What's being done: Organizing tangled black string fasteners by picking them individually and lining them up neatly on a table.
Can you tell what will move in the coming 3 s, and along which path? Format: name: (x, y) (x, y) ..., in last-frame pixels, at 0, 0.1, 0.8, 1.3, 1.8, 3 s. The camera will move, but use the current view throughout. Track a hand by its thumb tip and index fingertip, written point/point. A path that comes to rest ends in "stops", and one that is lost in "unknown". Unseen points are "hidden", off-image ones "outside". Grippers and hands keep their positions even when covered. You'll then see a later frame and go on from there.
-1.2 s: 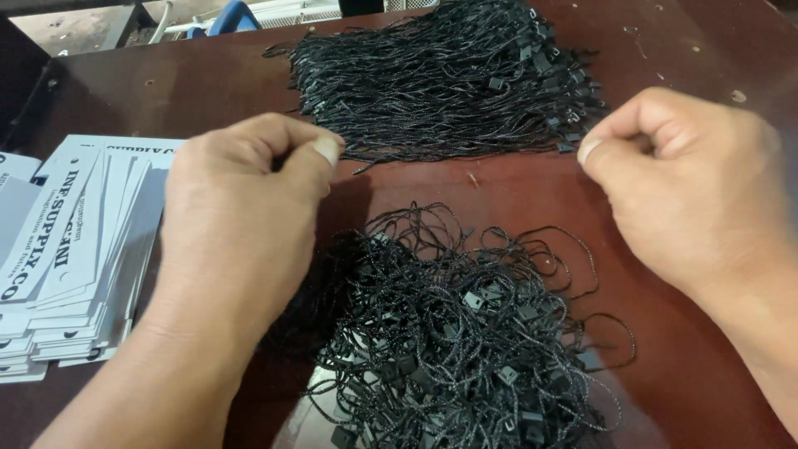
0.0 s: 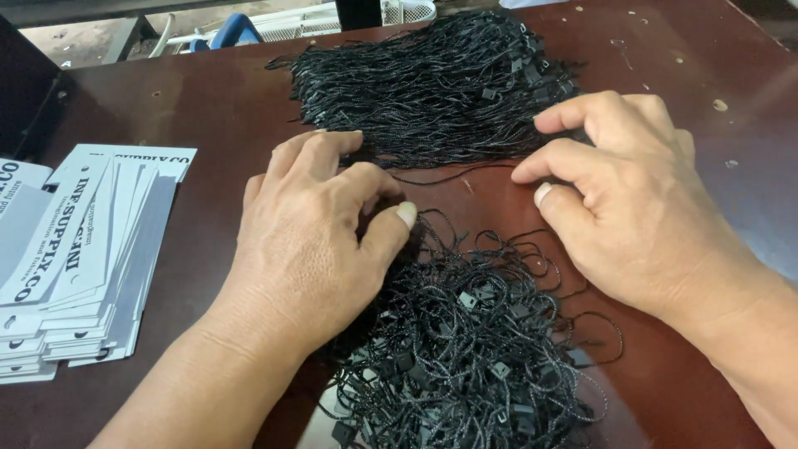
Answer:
black string fastener: (456, 175) (456, 175) (466, 169) stops
left hand: (404, 211)/(392, 204) (398, 206)/(383, 187) (445, 227)/(409, 157) (442, 225)/(401, 171) (420, 201)/(378, 215) (480, 252)/(443, 209)
right hand: (550, 189)/(520, 186) (558, 186)/(523, 174) (545, 174)/(539, 175) (554, 172)/(549, 178) (640, 167)/(591, 178) (534, 199)/(498, 200)

